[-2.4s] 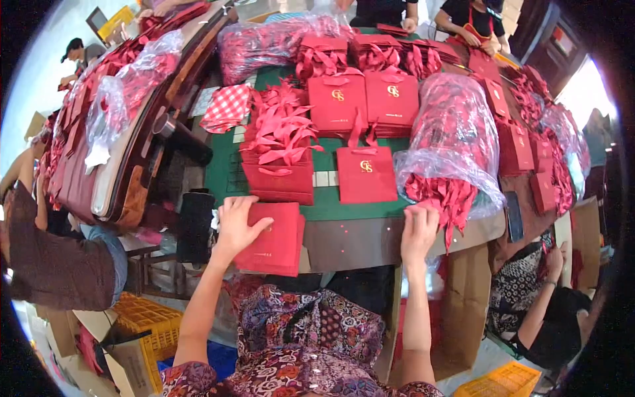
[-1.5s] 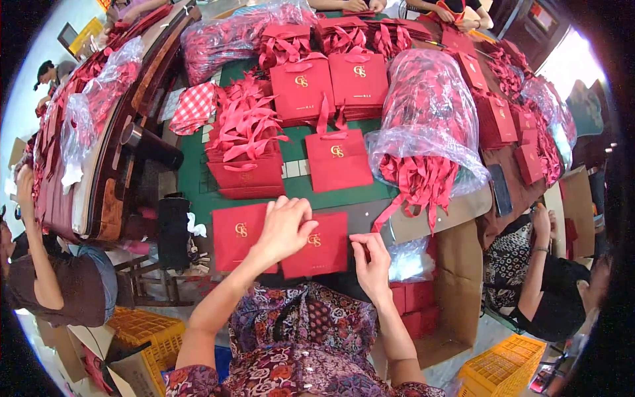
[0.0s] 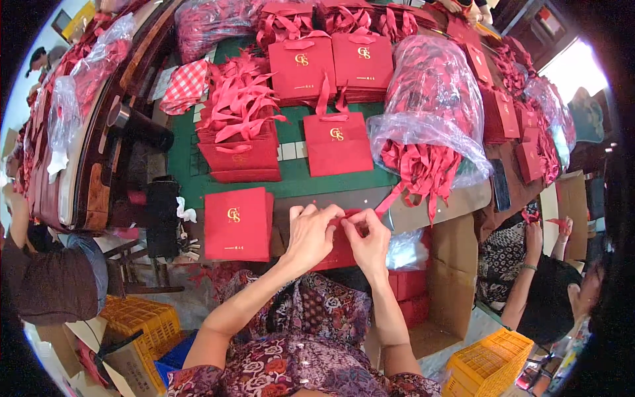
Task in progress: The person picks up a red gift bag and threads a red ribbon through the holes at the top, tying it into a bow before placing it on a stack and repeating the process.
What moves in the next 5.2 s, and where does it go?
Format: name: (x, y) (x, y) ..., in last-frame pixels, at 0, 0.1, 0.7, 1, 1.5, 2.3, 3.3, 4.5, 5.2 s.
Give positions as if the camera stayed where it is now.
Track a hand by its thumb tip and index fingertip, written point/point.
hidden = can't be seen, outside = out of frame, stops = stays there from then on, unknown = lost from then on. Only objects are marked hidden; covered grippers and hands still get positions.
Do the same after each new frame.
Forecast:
red gift bag with gold logo: (332, 243) (334, 245) (329, 244) (316, 242) (325, 243) (321, 222) (321, 222) (324, 229) (330, 233)
red ribbon: (383, 206) (385, 207) (389, 205) (357, 242) (346, 218) (346, 222) (340, 214) (353, 204) (354, 204)
left hand: (330, 227)/(338, 215) (330, 227)/(337, 215) (334, 229)/(335, 218) (338, 231)/(342, 229) (336, 224)/(329, 215) (344, 252)/(341, 235) (313, 237)/(313, 230) (308, 216)/(309, 203) (310, 215)/(310, 207)
right hand: (345, 222)/(351, 222) (345, 224)/(351, 221) (350, 221)/(351, 216) (352, 226)/(349, 224) (358, 197)/(359, 194) (350, 199)/(351, 201) (326, 242)/(330, 226) (320, 216)/(326, 215) (319, 216)/(326, 215)

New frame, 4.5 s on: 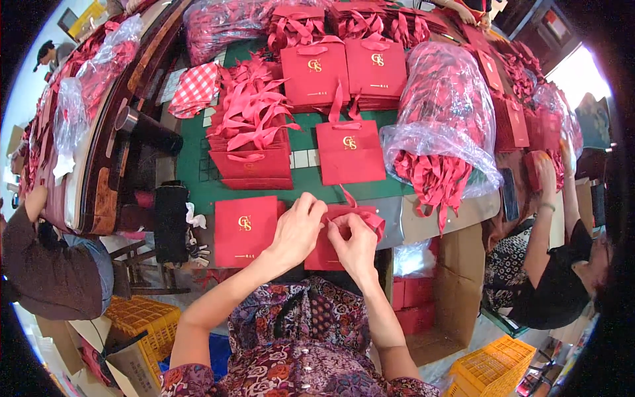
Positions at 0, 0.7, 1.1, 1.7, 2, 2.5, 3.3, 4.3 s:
red gift bag with gold logo: (335, 238) (342, 243) (338, 248) (341, 248) (342, 252) (341, 250) (346, 232) (333, 217)
red ribbon: (365, 213) (365, 215) (350, 220) (349, 243) (344, 239) (355, 239) (363, 234) hidden
left hand: (319, 225)/(321, 212) (321, 224)/(322, 216) (332, 231)/(329, 224) (328, 228)/(329, 220) (326, 219)/(325, 212) (340, 208)/(333, 204) (326, 224)/(310, 195) (318, 241)/(323, 217)
right hand: (332, 225)/(338, 224) (331, 226)/(338, 224) (344, 219)/(345, 216) (352, 194)/(354, 195) (360, 200)/(369, 201) (356, 203)/(359, 199) (388, 200)/(383, 200) (415, 203)/(427, 196)

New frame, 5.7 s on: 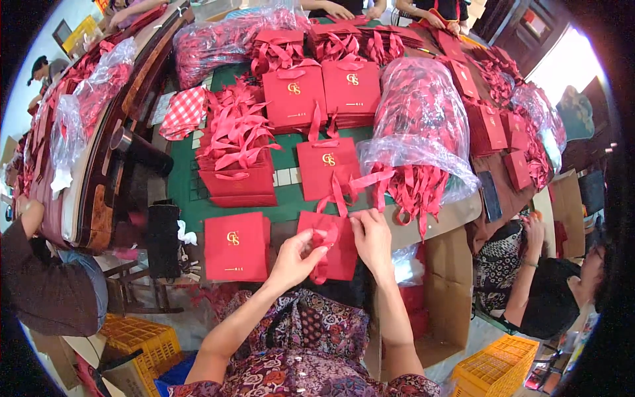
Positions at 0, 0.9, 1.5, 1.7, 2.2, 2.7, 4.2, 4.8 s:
red ribbon: (323, 250) (338, 275) (329, 284) (329, 284) (338, 280) (339, 275) (349, 261) (343, 248)
left hand: (325, 246)/(325, 234) (331, 234)/(330, 208) (332, 234)/(338, 223) (336, 235)/(340, 227) (342, 233)/(340, 225) (348, 247)/(351, 241) (347, 231)/(345, 221) (314, 264)/(314, 259)
right hand: (357, 218)/(357, 216) (355, 238)/(359, 236) (345, 238)/(352, 240) (345, 237)/(352, 240) (363, 231)/(363, 232) (358, 239)/(356, 237) (353, 255)/(357, 259) (375, 232)/(380, 231)

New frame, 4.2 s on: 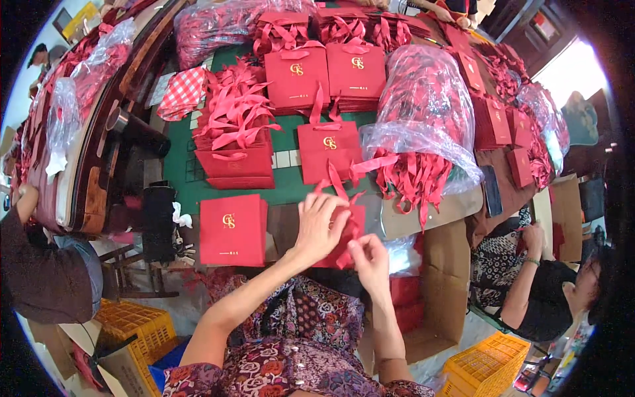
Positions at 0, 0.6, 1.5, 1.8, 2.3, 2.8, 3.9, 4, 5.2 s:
red gift bag with gold logo: (333, 235) (333, 235) (331, 237) (331, 238) (333, 238) (328, 243) (327, 248) (327, 248) (333, 244)
red ribbon: (334, 181) (334, 181) (334, 181) (334, 181) (334, 181) (334, 181) (334, 181) (334, 181) (347, 189)
red ribbon: (347, 248) (341, 235) (353, 217) (351, 214) (358, 223) (333, 218) (339, 245) stops
left hand: (346, 217)/(345, 207) (311, 250)/(311, 245) (309, 221)/(312, 201) (310, 224)/(315, 205) (312, 223)/(316, 215) (319, 227)/(313, 215) (318, 220)/(316, 213) (318, 219)/(315, 212) (340, 211)/(335, 209)
right hand: (352, 243)/(355, 246) (375, 220)/(380, 219) (330, 222)/(334, 223) (325, 221)/(331, 222) (322, 225)/(329, 229) (334, 222)/(337, 218) (346, 190)/(347, 188) (351, 190)/(352, 189) (350, 202)/(348, 198)

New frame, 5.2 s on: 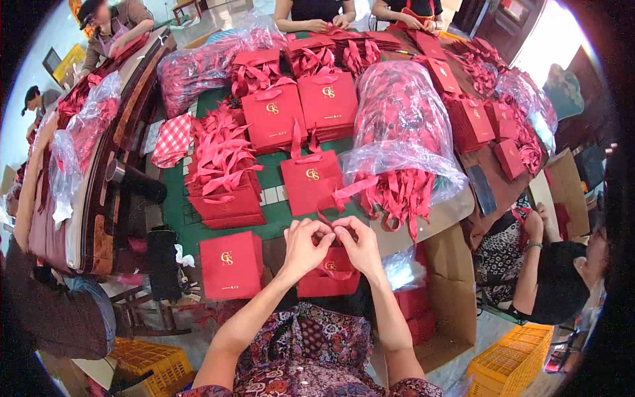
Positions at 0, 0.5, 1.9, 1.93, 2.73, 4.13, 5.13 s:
red gift bag with gold logo: (328, 269) (331, 261) (302, 179) (302, 179) (313, 188) stops
red gift bag with gold logo: (229, 265) (229, 265) (229, 265) (229, 265) (229, 265) (234, 268) (306, 278)
red ribbon: (323, 218) (336, 223) hidden hidden hidden hidden hidden
red ribbon: hidden hidden (357, 191) (358, 194) (370, 234) (342, 222) (344, 220)
left hand: (331, 237)/(327, 236) (324, 264)/(309, 237) (288, 188)/(272, 163) (289, 188)/(273, 164) (343, 263)/(340, 259) (238, 246)/(227, 237) (313, 258)/(317, 250)
right hand: (339, 228)/(337, 224) (360, 218)/(356, 217) (343, 219)/(347, 213) (346, 221)/(350, 216) (361, 252)/(359, 253) (332, 261)/(334, 257) (325, 258)/(330, 260)

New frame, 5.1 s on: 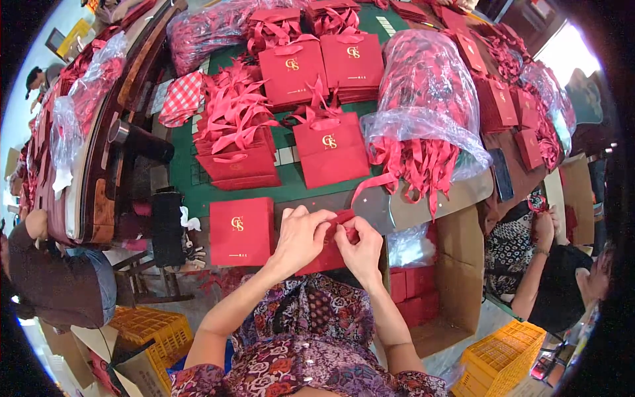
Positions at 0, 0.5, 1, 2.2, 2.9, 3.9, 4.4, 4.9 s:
red gift bag with gold logo: (319, 246) (322, 244) (323, 241) (332, 239) (326, 226) (333, 228) (330, 225) (329, 216)
red ribbon: (363, 188) (367, 185) (365, 187) (353, 241) (356, 219) (368, 215) (364, 228) (339, 219)
left hand: (328, 225)/(332, 217) (330, 219)/(329, 214) (339, 224)/(335, 216) (344, 236)/(349, 230) (333, 210)/(333, 200) (334, 200)/(335, 188) (332, 196)/(333, 184) (328, 253)/(333, 239)
right hand: (340, 226)/(345, 229) (337, 227)/(346, 223) (351, 228)/(354, 220) (350, 226)/(345, 223) (397, 205)/(393, 202) (406, 219)/(406, 207) (382, 257)/(384, 255) (339, 238)/(341, 233)

